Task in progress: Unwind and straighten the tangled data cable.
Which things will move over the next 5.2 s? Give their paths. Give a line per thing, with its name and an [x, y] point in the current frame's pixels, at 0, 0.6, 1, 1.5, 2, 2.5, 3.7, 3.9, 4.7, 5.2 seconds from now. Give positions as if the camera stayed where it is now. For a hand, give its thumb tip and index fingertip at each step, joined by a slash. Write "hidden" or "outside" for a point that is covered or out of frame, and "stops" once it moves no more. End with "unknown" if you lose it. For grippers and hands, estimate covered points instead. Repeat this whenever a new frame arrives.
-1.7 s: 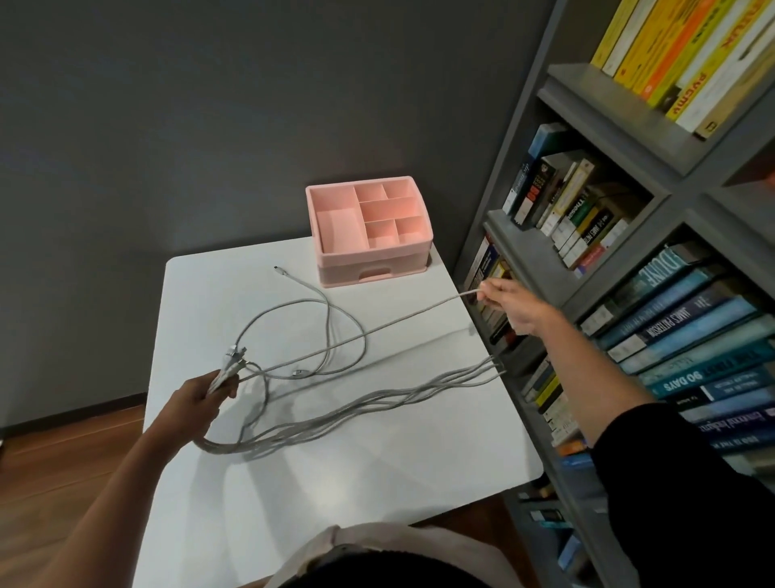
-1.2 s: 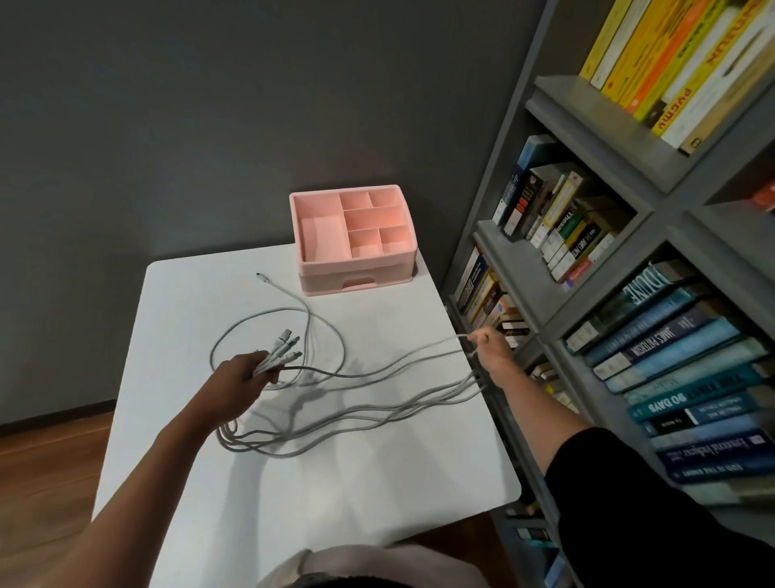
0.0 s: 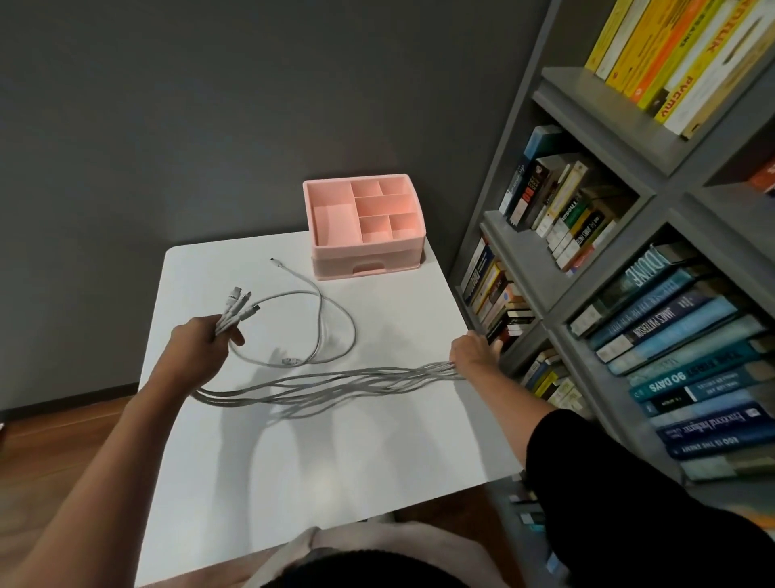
bundle of gray data cables: [327, 384] [301, 409] [287, 413] [276, 393] [301, 395] [303, 393] [317, 400] [315, 400] [303, 391] [293, 392]
single gray data cable: [305, 292] [305, 292] [305, 292] [282, 300] [296, 293] [297, 293] [311, 292] [311, 291] [294, 311] [349, 351]
left hand: [220, 328]/[239, 343] [208, 349]/[221, 376] [211, 350]/[205, 378] [198, 320]/[187, 345] [220, 321]/[237, 341] [243, 323]/[241, 333] [239, 308]/[253, 316] [239, 305]/[251, 315] [174, 311]/[183, 325] [139, 333]/[152, 344]
right hand: [462, 348]/[458, 349] [377, 344]/[372, 341] [329, 327]/[329, 321] [299, 303]/[291, 306] [253, 364]/[248, 365] [274, 327]/[240, 318] [243, 305]/[244, 319] [237, 303]/[252, 330] [279, 357]/[298, 369] [359, 371]/[372, 380]

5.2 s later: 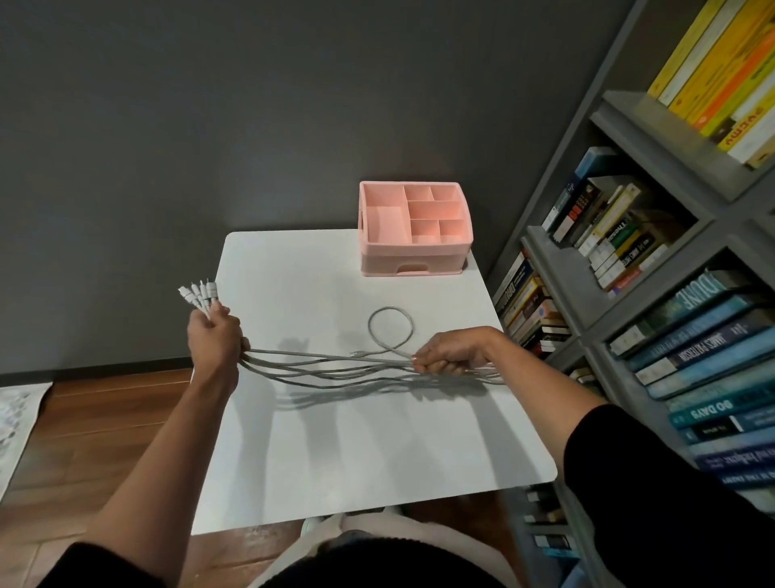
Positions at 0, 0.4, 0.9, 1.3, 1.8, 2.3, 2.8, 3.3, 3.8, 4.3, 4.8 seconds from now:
bundle of gray data cables: [345, 372] [349, 381] [379, 382] [378, 379] [366, 384] [365, 393] [377, 391] [374, 386] [376, 381] [378, 388] [380, 391]
single gray data cable: [390, 344] [398, 346] [363, 324] [371, 334] [411, 340] [389, 326] [396, 310] [390, 313] [389, 314] [386, 328] [382, 331]
left hand: [218, 301]/[229, 312] [252, 292]/[260, 308] [334, 310]/[346, 321] [334, 340]/[326, 356] [300, 348]/[297, 364] [291, 343]/[282, 357] [355, 321]/[364, 333] [306, 318]/[305, 333] [300, 328]/[304, 337] [284, 345]/[287, 356] [310, 332]/[310, 337]
right hand: [406, 361]/[419, 370] [392, 374]/[400, 382] [353, 329]/[365, 343] [366, 341]/[376, 355] [431, 334]/[442, 348] [429, 331]/[442, 342] [369, 314]/[384, 327] [408, 308]/[424, 323] [426, 305]/[444, 321] [468, 315]/[480, 333] [433, 301]/[443, 314]

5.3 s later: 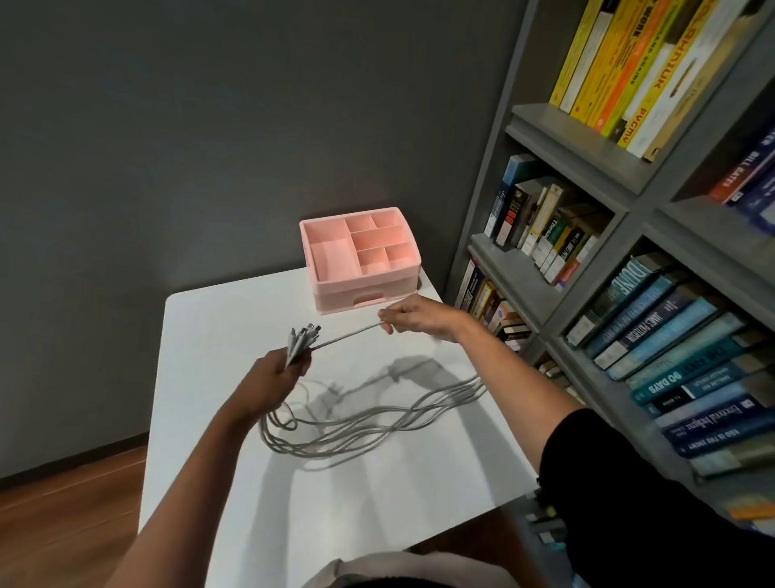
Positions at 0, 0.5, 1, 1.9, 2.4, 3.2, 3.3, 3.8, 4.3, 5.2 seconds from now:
bundle of gray data cables: [363, 426] [368, 419] [384, 417] [394, 413] [360, 417] [328, 422] [330, 416] [318, 405] [318, 408] [283, 390]
single gray data cable: [351, 335] [375, 335] [412, 351] [406, 369] [350, 409] [328, 359] [327, 355] [325, 391] [329, 364] hidden
left hand: [300, 363]/[300, 374] [317, 363]/[312, 377] [343, 379]/[349, 392] [360, 353]/[368, 361] [262, 351]/[286, 365] [230, 329]/[260, 346] [221, 322]/[252, 338] [179, 319]/[206, 338] [182, 314]/[208, 335] [138, 300]/[154, 354]
right hand: [377, 316]/[389, 335] [423, 312]/[427, 329] [481, 326]/[478, 342] [432, 349]/[428, 356] [482, 360]/[481, 353] [339, 348]/[350, 355] [339, 340]/[359, 353] [388, 368]/[376, 359] [399, 316]/[432, 339] [280, 376]/[307, 399]

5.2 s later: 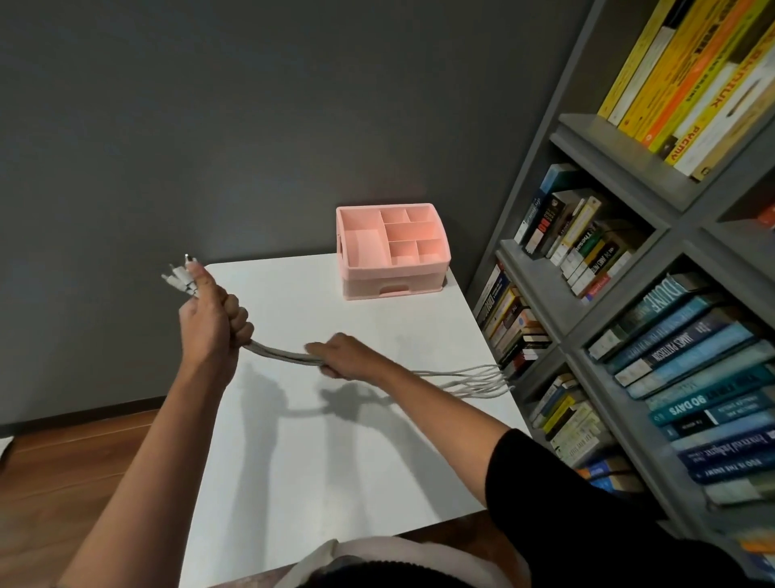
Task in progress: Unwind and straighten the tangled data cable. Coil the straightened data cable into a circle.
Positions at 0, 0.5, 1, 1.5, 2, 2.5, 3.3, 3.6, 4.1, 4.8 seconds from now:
bundle of gray data cables: [315, 360] [357, 343] [354, 369] [315, 340] [343, 343] [334, 342] [326, 329] [328, 331] [323, 338] [338, 353]
left hand: [197, 257]/[205, 309] [204, 275]/[222, 319] [215, 270]/[229, 316] [253, 239]/[255, 291] [241, 231]/[256, 282] [238, 227]/[252, 277] [189, 209]/[206, 260] [181, 218]/[197, 267] [170, 225]/[181, 275] [293, 261]/[269, 296]
right hand: [310, 349]/[335, 373] [487, 317]/[497, 341] [450, 339]/[452, 349] [269, 343]/[283, 346] [291, 326]/[324, 349] [323, 341]/[345, 360] [397, 357]/[410, 370] [409, 352]/[421, 368] [419, 364]/[434, 370] [416, 352]/[428, 349]

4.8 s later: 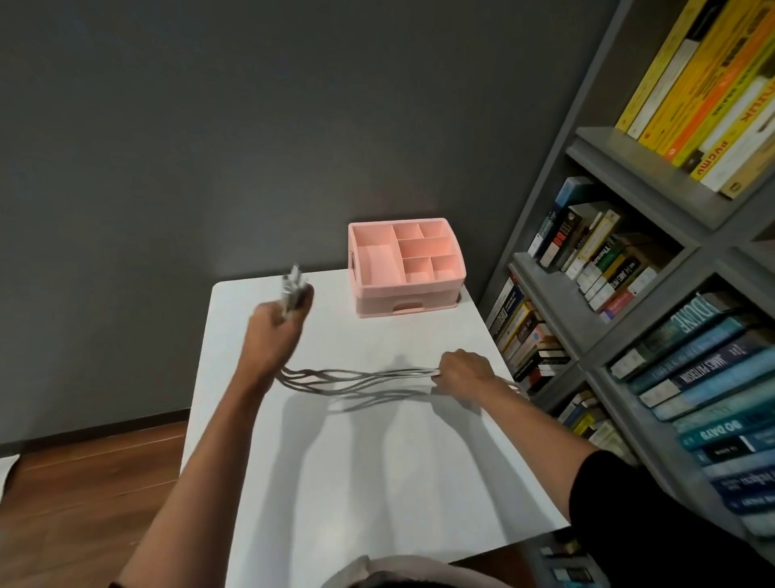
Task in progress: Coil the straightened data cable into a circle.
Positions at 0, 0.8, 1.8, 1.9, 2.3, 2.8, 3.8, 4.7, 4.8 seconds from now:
bundle of gray data cables: [357, 379] [371, 411] [374, 328] [365, 310] [358, 328] [311, 338] [345, 397] [380, 410] [377, 403]
left hand: [313, 287]/[288, 324] [386, 326]/[381, 354] [374, 249]/[363, 283] [367, 236]/[356, 268] [351, 237]/[337, 276] [293, 242]/[281, 280] [295, 347]/[291, 351] [407, 314]/[396, 332] [401, 303]/[390, 321]
right hand: [436, 375]/[447, 372] [393, 338]/[391, 338] [434, 338]/[443, 352] [444, 347]/[453, 357] [450, 349]/[457, 365] [452, 366]/[461, 377] [457, 326]/[462, 323] [425, 329]/[439, 345] [433, 332]/[444, 347]

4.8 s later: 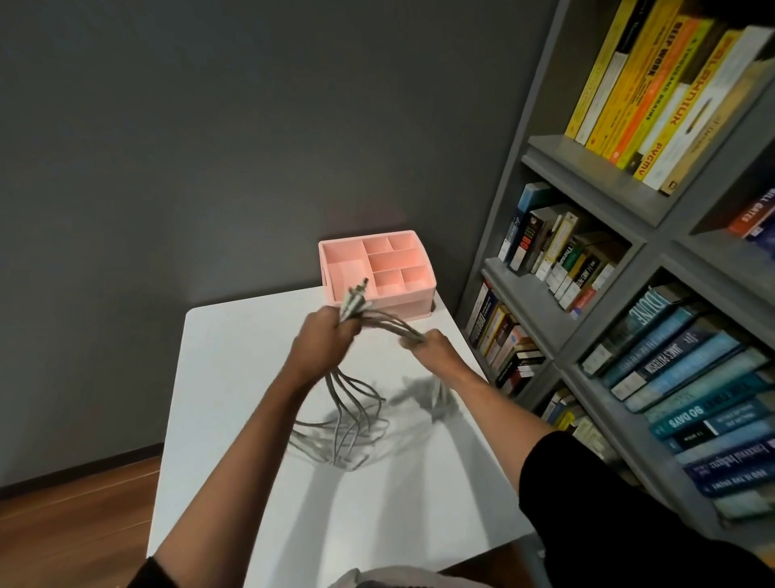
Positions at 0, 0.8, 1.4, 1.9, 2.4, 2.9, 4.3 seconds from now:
bundle of gray data cables: [346, 418] [336, 408] [346, 411] [375, 420] [391, 420] [367, 423] [309, 340]
left hand: [361, 318]/[351, 336] [357, 313]/[350, 323] [387, 324]/[380, 332] [417, 370]/[413, 381] [407, 346]/[408, 350] [298, 294]/[313, 311] [197, 358]/[196, 380]
right hand: [402, 343]/[412, 357] [377, 349]/[385, 339] [442, 341]/[445, 354] [493, 347]/[492, 360] [472, 374]/[463, 369] [395, 420]/[384, 379] [312, 324]/[336, 337]

